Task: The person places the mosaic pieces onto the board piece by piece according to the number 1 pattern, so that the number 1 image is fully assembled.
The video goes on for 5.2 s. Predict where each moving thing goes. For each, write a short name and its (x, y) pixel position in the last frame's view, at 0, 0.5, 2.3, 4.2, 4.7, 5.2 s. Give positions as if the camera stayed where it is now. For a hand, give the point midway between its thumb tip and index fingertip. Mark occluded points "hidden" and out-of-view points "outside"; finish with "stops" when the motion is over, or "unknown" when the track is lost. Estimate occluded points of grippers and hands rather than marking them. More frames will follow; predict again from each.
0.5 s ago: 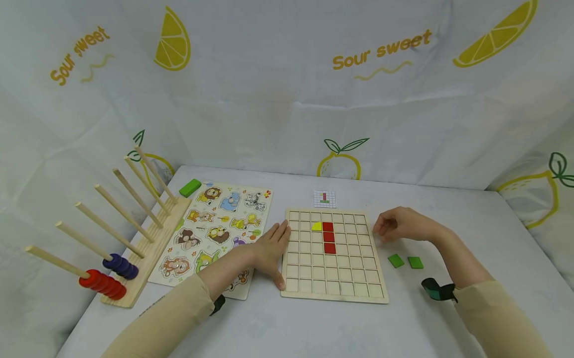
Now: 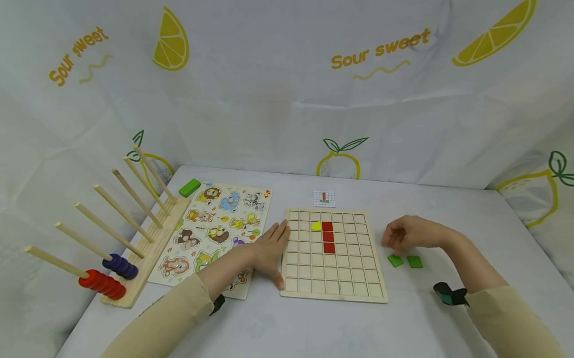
green square mosaic tile: (395, 260) (394, 260) (390, 250) (346, 239) (330, 241) (318, 248)
right hand: (398, 252) (401, 259) (398, 254) (354, 239) (338, 240) (325, 246)

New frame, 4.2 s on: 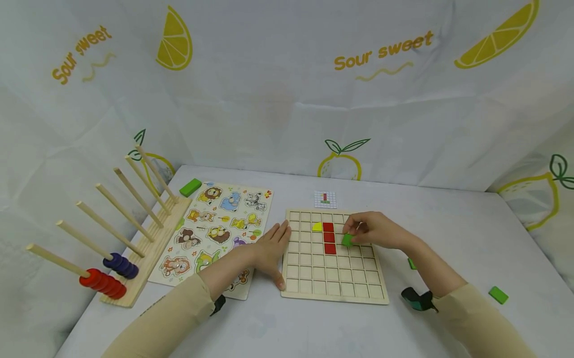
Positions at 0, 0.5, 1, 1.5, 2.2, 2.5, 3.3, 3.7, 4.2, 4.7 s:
green square mosaic tile: (347, 240) (331, 242) (319, 248) (318, 255) stops
right hand: (356, 241) (339, 241) (326, 247) (324, 253) (324, 258) (324, 258) (327, 252) (349, 241) (387, 244) (418, 259)

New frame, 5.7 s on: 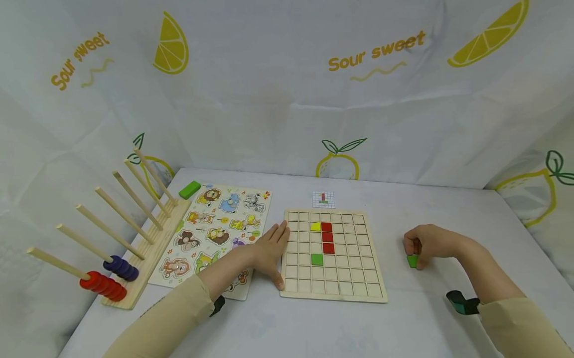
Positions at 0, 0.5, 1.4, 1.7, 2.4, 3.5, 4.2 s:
green square mosaic tile: (413, 262) (409, 255) (373, 247) (360, 248) (337, 253) (330, 260) (330, 260)
right hand: (424, 264) (418, 257) (380, 247) (369, 247) (342, 251) (338, 259) (340, 255)

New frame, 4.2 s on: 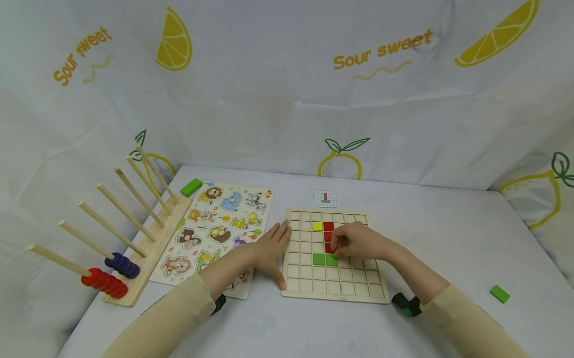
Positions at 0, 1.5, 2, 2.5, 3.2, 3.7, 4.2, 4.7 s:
green square mosaic tile: (500, 293) (500, 293) (500, 294) (502, 295) (488, 280) (477, 270) (448, 260) (415, 253)
right hand: (342, 256) (515, 285) (515, 299) (513, 298) unknown

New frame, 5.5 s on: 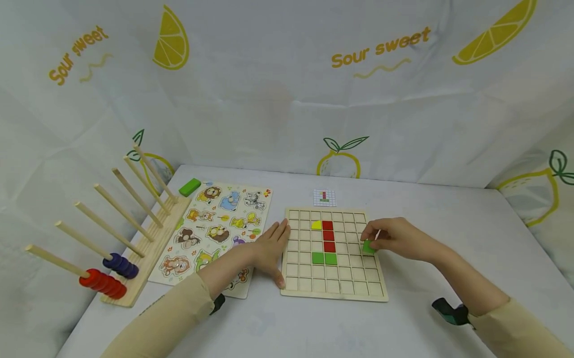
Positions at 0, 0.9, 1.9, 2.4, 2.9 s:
green square mosaic tile: (369, 248) (344, 257) stops
right hand: (375, 247) (351, 257) stops

